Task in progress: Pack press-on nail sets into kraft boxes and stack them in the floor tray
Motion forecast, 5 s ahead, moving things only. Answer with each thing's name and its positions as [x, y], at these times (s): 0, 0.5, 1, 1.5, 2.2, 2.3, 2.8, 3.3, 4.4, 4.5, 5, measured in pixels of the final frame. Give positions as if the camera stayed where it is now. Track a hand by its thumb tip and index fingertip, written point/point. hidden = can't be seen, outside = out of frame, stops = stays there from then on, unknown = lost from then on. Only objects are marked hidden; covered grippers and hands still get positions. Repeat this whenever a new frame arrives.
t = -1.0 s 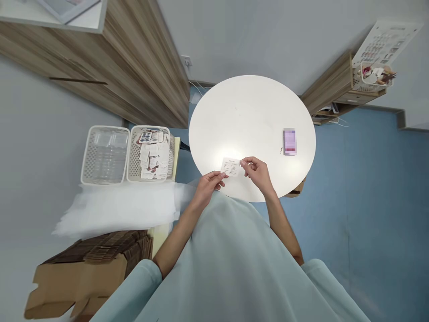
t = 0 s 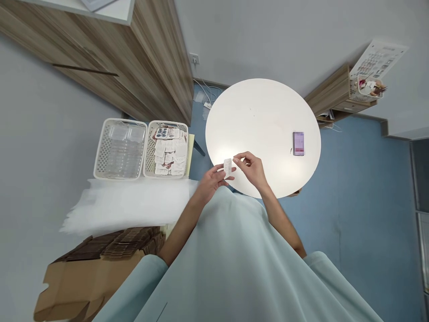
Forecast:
white card of press-on nails: [228, 167] [238, 165] [247, 166] [251, 172] [247, 170] [240, 169] [227, 169] stops
clear hinged plastic case: hidden hidden hidden hidden hidden hidden hidden hidden [126, 134] [126, 132] [144, 142]
left hand: [226, 171]/[230, 165] [233, 168]/[229, 163] [241, 165]/[239, 173] [248, 167]/[243, 164] [242, 173]/[237, 172] [238, 172]/[233, 173] [222, 172]/[222, 172] [209, 174]/[211, 171] [140, 132]/[132, 128] [141, 131]/[131, 128] [152, 143]/[134, 129]
right hand: [233, 159]/[234, 161] [246, 158]/[247, 163] [257, 160]/[255, 165] [258, 180]/[257, 178] [256, 167]/[254, 170] [247, 164]/[247, 167] [233, 164]/[232, 166] [224, 163]/[224, 164] [183, 160]/[187, 161] stops

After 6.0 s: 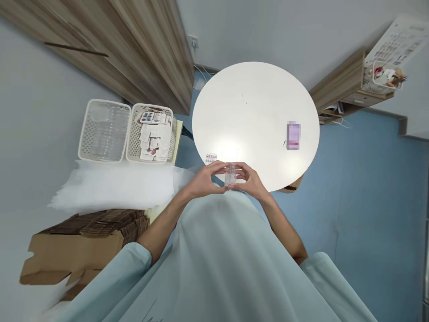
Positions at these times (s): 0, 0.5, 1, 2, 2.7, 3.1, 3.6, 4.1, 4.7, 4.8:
white card of press-on nails: [211, 159] [211, 159] [211, 159] hidden [211, 158] [213, 157] [239, 146] [231, 171] [238, 179] [239, 182]
clear hinged plastic case: [230, 174] [244, 177] [237, 171] [215, 164] [179, 170] [182, 165] [214, 155] [232, 160] [239, 168] [240, 171]
left hand: [231, 188]/[236, 163] [243, 190]/[248, 166] [236, 186]/[229, 152] [206, 174]/[200, 152] [172, 177]/[165, 163] [177, 171]/[171, 156] [207, 162]/[201, 141] [224, 168]/[219, 145] [232, 174]/[229, 155] [233, 176]/[231, 159]
right hand: [227, 187]/[229, 164] [241, 191]/[242, 168] [239, 184]/[241, 159] [221, 156]/[227, 159] [212, 162]/[215, 154] [217, 158]/[218, 155] [243, 150]/[248, 146] [236, 168]/[236, 163] [254, 157]/[252, 155] [254, 152]/[251, 153]

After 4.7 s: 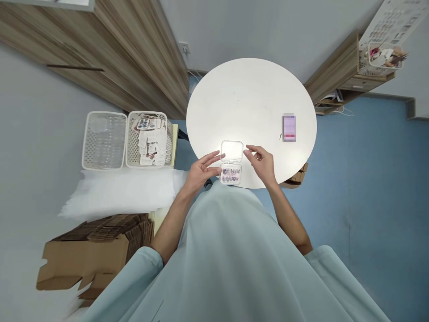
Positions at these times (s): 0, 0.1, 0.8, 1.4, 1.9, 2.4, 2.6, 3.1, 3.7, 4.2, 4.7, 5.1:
white card of press-on nails: [231, 174] [232, 177] [229, 164] [222, 160] [207, 155] stops
clear hinged plastic case: [231, 163] [232, 166] [229, 163] [222, 160] [207, 155] stops
white foam wrapping sheet: hidden hidden hidden hidden hidden hidden hidden [150, 191] [152, 191] [122, 190] [173, 147] [239, 141]
left hand: [223, 169]/[221, 152] [225, 171]/[223, 155] [221, 163]/[219, 150] [216, 166]/[212, 157] [202, 159]/[201, 157] [202, 162]/[203, 157] [191, 171]/[191, 168] [142, 190]/[133, 188] [133, 192]/[139, 191] [118, 197]/[123, 195] [180, 174]/[184, 174] [228, 153]/[211, 139]
right hand: [244, 150]/[244, 149] [244, 146]/[242, 147] [237, 172]/[241, 168] [226, 167]/[228, 170] [212, 160]/[211, 163] [214, 162]/[214, 166] [205, 161]/[208, 165] [161, 177]/[165, 179] [153, 184]/[155, 184] [108, 192]/[106, 162] [174, 163]/[179, 152] [255, 141]/[255, 147]

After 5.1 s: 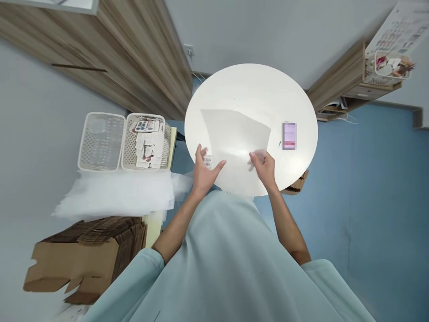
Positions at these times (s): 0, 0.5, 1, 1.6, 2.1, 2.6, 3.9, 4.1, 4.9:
white card of press-on nails: [207, 162] [207, 162] [216, 163] [227, 164] [244, 167] [242, 168] hidden hidden hidden
clear hinged plastic case: [207, 162] [207, 162] [211, 155] [227, 163] [244, 167] [242, 168] hidden hidden hidden
white foam wrapping sheet: [235, 150] [244, 147] [247, 152] [249, 152] [251, 153] [247, 151] [241, 155] stops
left hand: [224, 162]/[207, 146] [237, 160]/[230, 156] [218, 159]/[216, 151] [228, 171]/[230, 157] [242, 175]/[247, 163] [238, 175]/[243, 161] [240, 168]/[241, 159] [244, 184]/[244, 167] [238, 177]/[243, 168]
right hand: [251, 152]/[252, 157] [258, 155]/[259, 162] [258, 161]/[262, 168] [263, 162]/[267, 159] [267, 166]/[267, 165] [248, 163]/[249, 166] [245, 168]/[247, 170] [247, 170]/[249, 172] [250, 176]/[246, 168]

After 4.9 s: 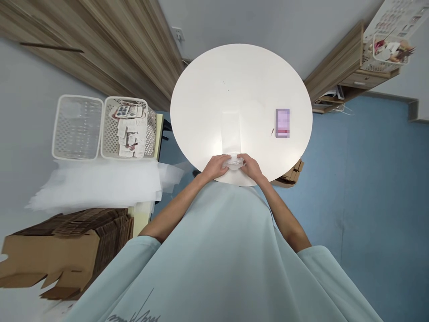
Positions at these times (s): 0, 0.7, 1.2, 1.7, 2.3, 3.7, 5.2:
white foam wrapping sheet: [232, 145] [230, 139] [231, 137] [233, 145] [233, 142] [234, 150] [199, 156]
left hand: [228, 166]/[233, 157] [225, 152]/[224, 156] [229, 155]/[233, 146] [230, 160]/[228, 153] [226, 147]/[225, 148] [227, 152]/[226, 156] [195, 159]/[192, 156]
right hand: [240, 165]/[236, 157] [238, 151]/[239, 150] [235, 159]/[230, 148] [235, 160]/[235, 155] [239, 148]/[240, 149] [240, 152]/[240, 153] [202, 169]/[201, 159]

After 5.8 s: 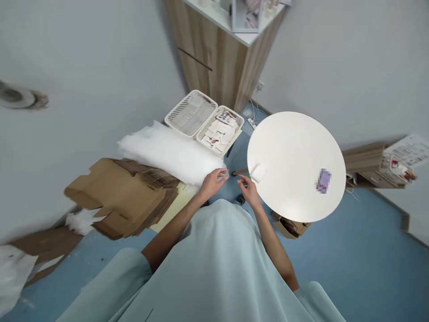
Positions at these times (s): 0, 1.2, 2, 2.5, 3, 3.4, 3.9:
flat kraft box blank: [113, 195] [115, 195] [149, 164] [295, 168] [289, 178] stops
left hand: [226, 177]/[227, 172] [152, 200]/[156, 200] [148, 203]/[161, 192] [289, 188]/[301, 191] [281, 194]/[286, 196] [273, 193]/[280, 184] [270, 183]/[271, 185]
right hand: [238, 180]/[237, 176] [164, 210]/[160, 203] [207, 175]/[209, 180] [315, 188]/[310, 193] [300, 196]/[301, 204] [304, 186]/[310, 182] [287, 185]/[301, 174]

